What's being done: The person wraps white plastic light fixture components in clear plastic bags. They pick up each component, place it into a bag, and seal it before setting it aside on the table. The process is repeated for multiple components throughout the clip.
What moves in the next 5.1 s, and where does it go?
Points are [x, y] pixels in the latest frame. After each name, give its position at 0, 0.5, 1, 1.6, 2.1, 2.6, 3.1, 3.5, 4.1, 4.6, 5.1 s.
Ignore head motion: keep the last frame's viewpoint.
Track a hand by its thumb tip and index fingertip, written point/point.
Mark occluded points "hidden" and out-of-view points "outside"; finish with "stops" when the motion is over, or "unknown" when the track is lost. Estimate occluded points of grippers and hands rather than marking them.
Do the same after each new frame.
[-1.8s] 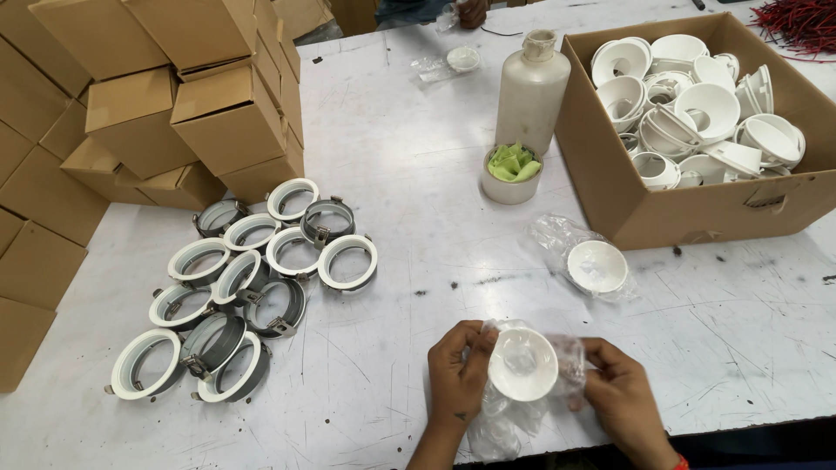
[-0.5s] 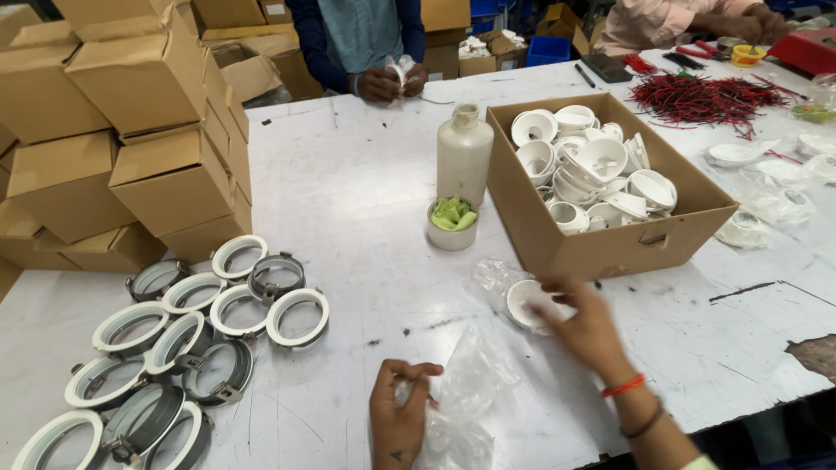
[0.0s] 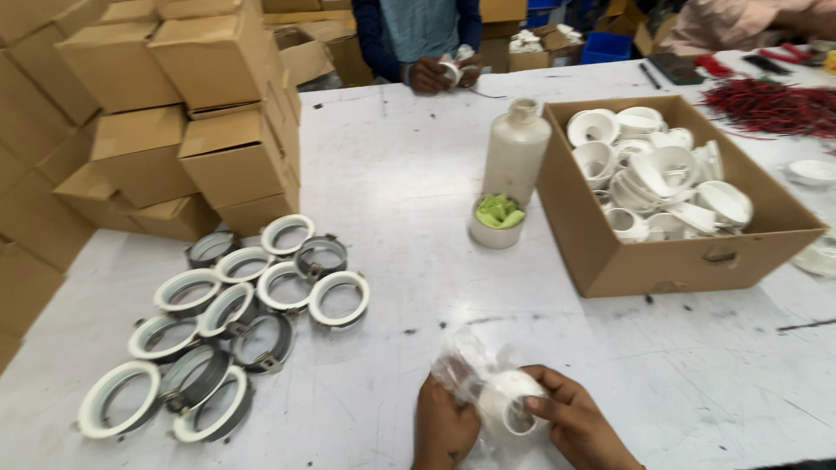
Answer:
white plastic reflector cup: [511, 403] [528, 402] [524, 416] [513, 403] [525, 406] [538, 412] [536, 407] [533, 409] [530, 421] [538, 425] [544, 460]
bunch of clear plastic bags: [473, 385] [506, 440] [507, 447] [500, 427] [502, 434] [510, 450] [514, 455] [499, 456] [510, 458] [502, 460] outside
clear plastic bag: [486, 381] [514, 388] [508, 391] [509, 384] [506, 390] [506, 399] [512, 397] [515, 391] [516, 396] [516, 392] [530, 414]
left hand: [478, 385]/[479, 371] [492, 373]/[495, 376] [492, 379]/[506, 362] [475, 377]/[493, 361] [466, 369]/[488, 356] [500, 383]/[509, 369] [501, 400]/[507, 387] [486, 380]/[493, 385] [502, 386]/[500, 364] [493, 376]/[494, 373] [523, 417]/[516, 411]
right hand: [536, 396]/[520, 373] [535, 396]/[538, 360] [495, 406]/[506, 390] [503, 415]/[507, 374] [504, 413]/[514, 380] [516, 397]/[523, 392] [522, 396]/[528, 393] [517, 437]/[529, 441] [538, 427]/[547, 422] [521, 450]/[531, 449] [528, 443]/[543, 440]

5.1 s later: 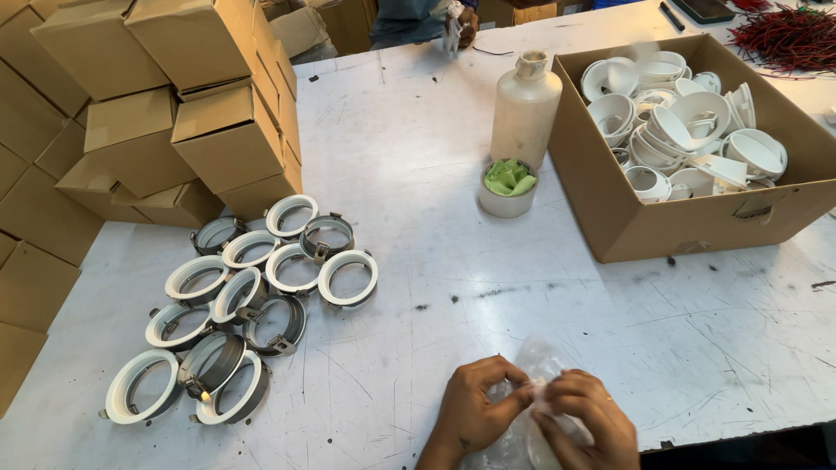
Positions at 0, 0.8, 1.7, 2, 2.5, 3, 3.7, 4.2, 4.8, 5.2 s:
white plastic reflector cup: [555, 431] [554, 414] [562, 376] [548, 356] [544, 367] [574, 392] [543, 370] [565, 350] [595, 365] [740, 313]
bunch of clear plastic bags: [507, 446] [514, 445] [508, 436] [526, 439] [516, 430] [497, 422] [460, 392] [465, 377] [491, 388] [493, 376]
clear plastic bag: [539, 385] [540, 391] [571, 363] [573, 344] [546, 366] [524, 371] [488, 356] hidden hidden hidden
left hand: [533, 389]/[525, 383] [526, 369]/[526, 373] [536, 387]/[521, 362] [557, 416]/[527, 346] [499, 351]/[514, 365] [447, 344]/[462, 371] [429, 340]/[455, 342] [437, 346]/[449, 346] [497, 363]/[491, 365] [483, 375]/[476, 365]
right hand: [539, 412]/[554, 410] [547, 413]/[536, 376] [589, 348]/[587, 348] [637, 334]/[605, 348] [612, 381]/[581, 383] [609, 454]/[597, 434] [569, 381]/[570, 367] [584, 371]/[590, 346] [633, 362]/[602, 356] [773, 360]/[755, 344]

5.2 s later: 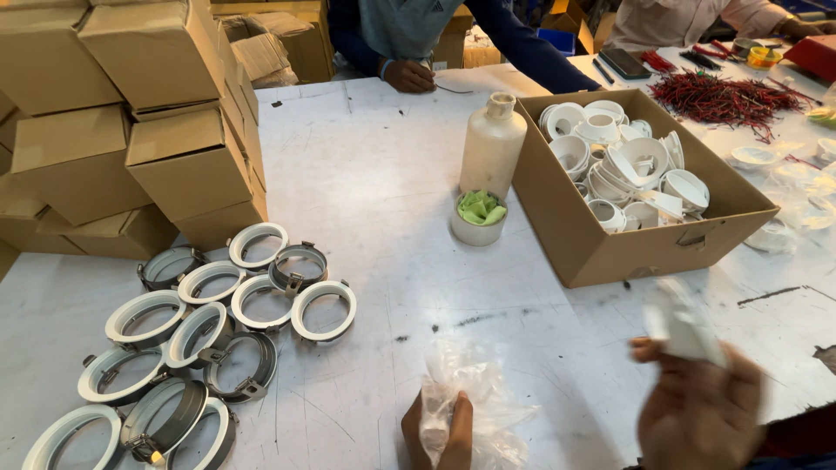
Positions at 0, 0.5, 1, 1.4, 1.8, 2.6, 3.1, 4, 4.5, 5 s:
white plastic reflector cup: [682, 326] [673, 198] stops
bunch of clear plastic bags: [468, 402] [476, 389] [460, 384] [458, 380] [471, 381] [490, 454] [500, 461] [508, 466] stops
white reflector cup in clear bag: hidden hidden [755, 212] [752, 247] [757, 307] [537, 394] [503, 392] [515, 386] stops
white reflector cup in clear bag: [771, 236] [755, 247] [746, 253] [741, 257] [694, 296] stops
left hand: [458, 402]/[450, 392] [446, 395]/[453, 379] [447, 391]/[458, 380] [442, 393]/[452, 382] [453, 394]/[454, 387] [482, 399]/[479, 389] [480, 387]/[478, 391] [512, 412]/[508, 387] [502, 408]/[500, 406] [495, 405]/[492, 403]
right hand: [716, 367]/[700, 353] [713, 222]/[734, 206] [720, 239]/[743, 217] [729, 258]/[762, 246] [712, 316]/[725, 317] [547, 402]/[546, 372] [537, 443]/[519, 400] [517, 417]/[520, 399] [516, 424]/[522, 409] [513, 420]/[526, 415]

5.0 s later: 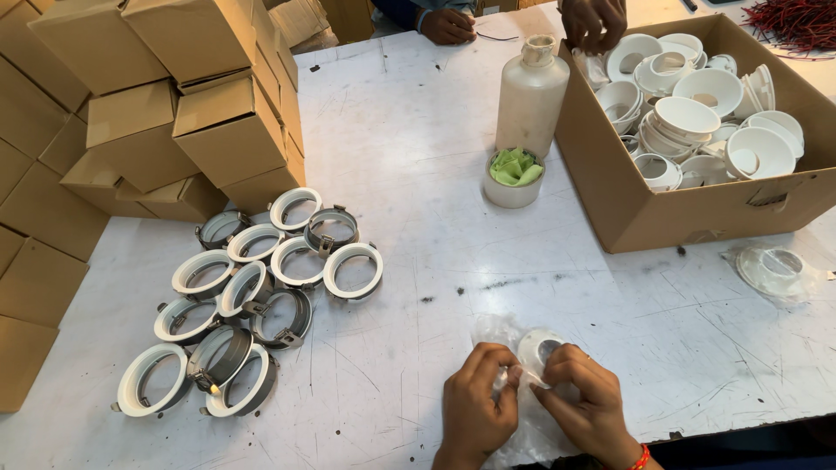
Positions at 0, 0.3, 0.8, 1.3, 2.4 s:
white reflector cup in clear bag: [539, 356] [547, 362] stops

